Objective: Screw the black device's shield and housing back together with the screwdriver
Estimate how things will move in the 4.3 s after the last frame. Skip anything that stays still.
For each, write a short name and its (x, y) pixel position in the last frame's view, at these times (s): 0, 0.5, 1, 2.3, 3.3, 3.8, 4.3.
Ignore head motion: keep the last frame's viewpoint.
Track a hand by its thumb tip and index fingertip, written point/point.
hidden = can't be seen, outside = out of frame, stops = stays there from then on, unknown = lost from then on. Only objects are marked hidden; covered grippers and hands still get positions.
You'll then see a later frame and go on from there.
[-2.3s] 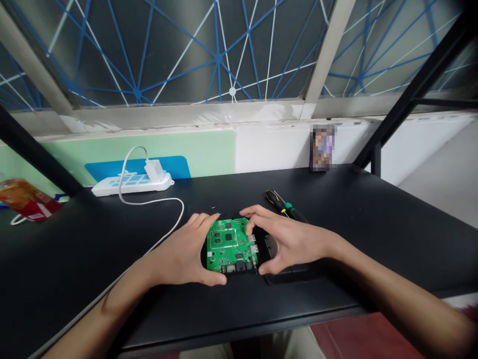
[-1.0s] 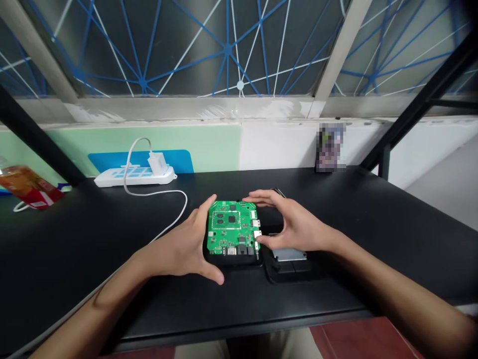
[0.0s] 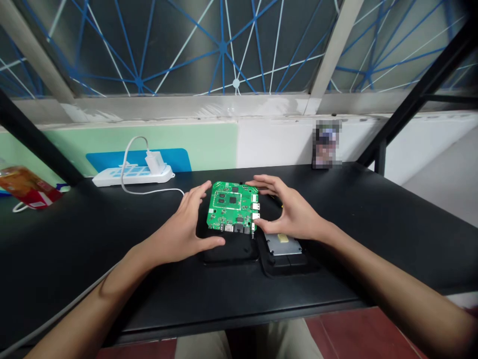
left hand: (223, 240)/(213, 180) (223, 242)/(219, 181) (221, 241)/(216, 181) (223, 236)/(215, 183) (223, 236)/(218, 183) (223, 236)/(219, 182) (235, 237)/(238, 183)
right hand: (255, 222)/(253, 178) (257, 227)/(248, 188) (258, 230)/(245, 186) (246, 237)/(240, 182) stops

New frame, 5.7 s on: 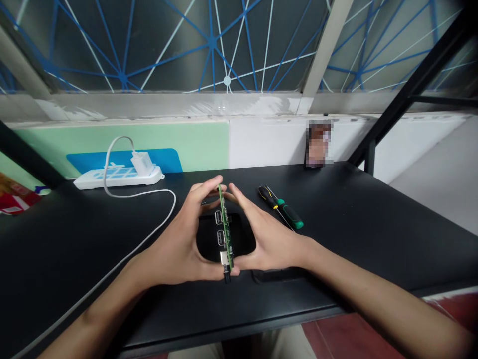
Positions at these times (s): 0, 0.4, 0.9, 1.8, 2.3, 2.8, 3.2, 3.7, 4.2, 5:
green circuit board: (225, 231) (223, 213) (223, 202) (224, 211) (224, 212) (223, 213) (225, 218) (218, 210) (221, 221) (225, 210)
left hand: (236, 267)/(222, 177) (234, 255)/(214, 171) (226, 230)/(205, 166) (220, 235)/(218, 176) (220, 236)/(220, 180) (224, 236)/(226, 184) (226, 240)/(234, 191) (233, 243)/(216, 172) (234, 265)/(220, 181) (228, 243)/(217, 172)
right hand: (229, 274)/(233, 181) (231, 258)/(238, 176) (234, 235)/(248, 167) (240, 237)/(243, 170) (240, 240)/(244, 171) (234, 239)/(239, 174) (230, 244)/(234, 182) (231, 267)/(245, 174) (230, 276)/(234, 180) (236, 243)/(243, 173)

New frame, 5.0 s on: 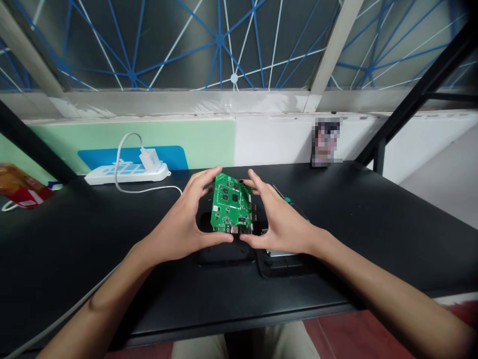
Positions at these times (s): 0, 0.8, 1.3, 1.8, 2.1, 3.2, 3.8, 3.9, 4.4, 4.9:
green circuit board: (232, 205) (233, 212) (230, 211) (229, 220) (231, 216) (226, 228) (226, 232) (226, 232) (225, 237) (226, 240)
left hand: (235, 238)/(226, 167) (224, 238)/(226, 174) (219, 238)/(220, 172) (217, 246)/(227, 184) (222, 268)/(216, 191) (214, 271)/(209, 194) (215, 266)/(214, 206) (215, 265)/(215, 207) (214, 269)/(216, 217) (216, 271)/(219, 224)
right hand: (242, 239)/(250, 170) (244, 241)/(245, 172) (257, 228)/(247, 170) (254, 232)/(244, 174) (254, 229)/(246, 173) (252, 239)/(238, 181) (251, 244)/(236, 184) (251, 244)/(237, 184) (247, 248)/(232, 194) (244, 247)/(229, 201)

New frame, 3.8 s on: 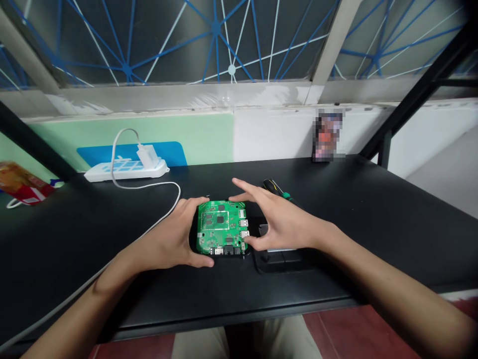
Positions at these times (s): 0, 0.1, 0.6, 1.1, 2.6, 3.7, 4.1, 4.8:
green circuit board: (222, 227) (222, 227) (221, 233) (222, 235) (220, 257) stops
black cover with metal shield: (280, 251) (280, 251) (280, 251) (280, 251) (280, 251) (256, 211) (231, 203) (227, 217)
left hand: (213, 261)/(212, 201) (213, 260)/(212, 202) (212, 264)/(214, 213) (213, 266)/(216, 219) (213, 231)/(213, 206) (212, 228)/(213, 202) (203, 218)/(202, 185) (222, 257)/(217, 188)
right hand: (249, 239)/(233, 179) (249, 240)/(234, 179) (244, 243)/(229, 189) (241, 242)/(227, 196) (300, 267)/(277, 204) (270, 242)/(263, 168) (241, 233)/(240, 162) (240, 250)/(238, 172)

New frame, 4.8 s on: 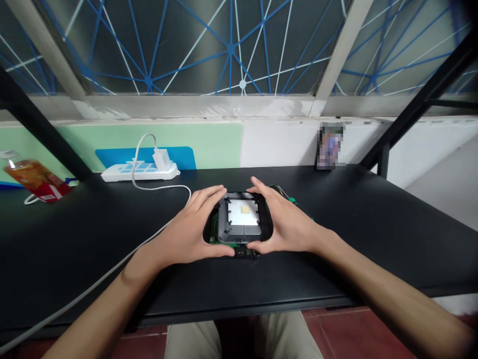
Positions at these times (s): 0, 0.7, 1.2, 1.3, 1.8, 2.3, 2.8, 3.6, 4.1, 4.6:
black cover with metal shield: (243, 216) (241, 218) (236, 217) (236, 217) (240, 214) (240, 211) (240, 208) (246, 217) (244, 211) (244, 206)
left hand: (235, 254)/(231, 190) (234, 248)/(236, 193) (232, 244)/(232, 199) (232, 244)/(231, 198) (232, 246)/(231, 194) (240, 239)/(244, 189) (240, 235)/(246, 186) (254, 265)/(239, 180) (253, 260)/(230, 172) (240, 245)/(218, 164)
right hand: (250, 249)/(251, 177) (245, 254)/(247, 183) (248, 252)/(246, 182) (248, 249)/(248, 180) (250, 251)/(264, 172) (243, 245)/(258, 175) (247, 254)/(263, 170) (246, 272)/(250, 179) (248, 265)/(253, 174) (248, 254)/(260, 171)

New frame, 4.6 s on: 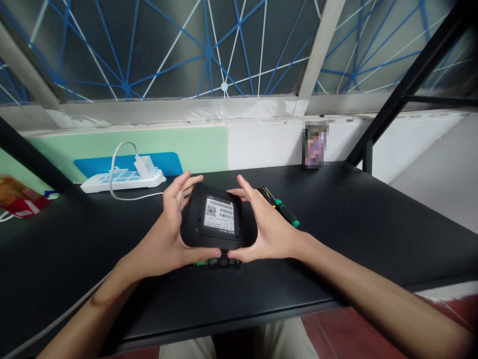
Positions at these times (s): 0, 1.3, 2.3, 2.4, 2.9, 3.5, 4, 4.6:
black cover with metal shield: (217, 216) (214, 230) (216, 235) stops
left hand: (220, 255)/(191, 172) (207, 265)/(205, 196) (208, 267)/(209, 206) (209, 269)/(209, 207) (209, 270)/(209, 208) (212, 278)/(212, 209) (212, 280)/(214, 210) (210, 268)/(211, 209)
right hand: (232, 263)/(239, 176) (230, 272)/(225, 187) (232, 272)/(223, 194) (233, 271)/(223, 196) (233, 272)/(224, 197) (234, 276)/(224, 199) (235, 274)/(223, 202) (232, 273)/(222, 204)

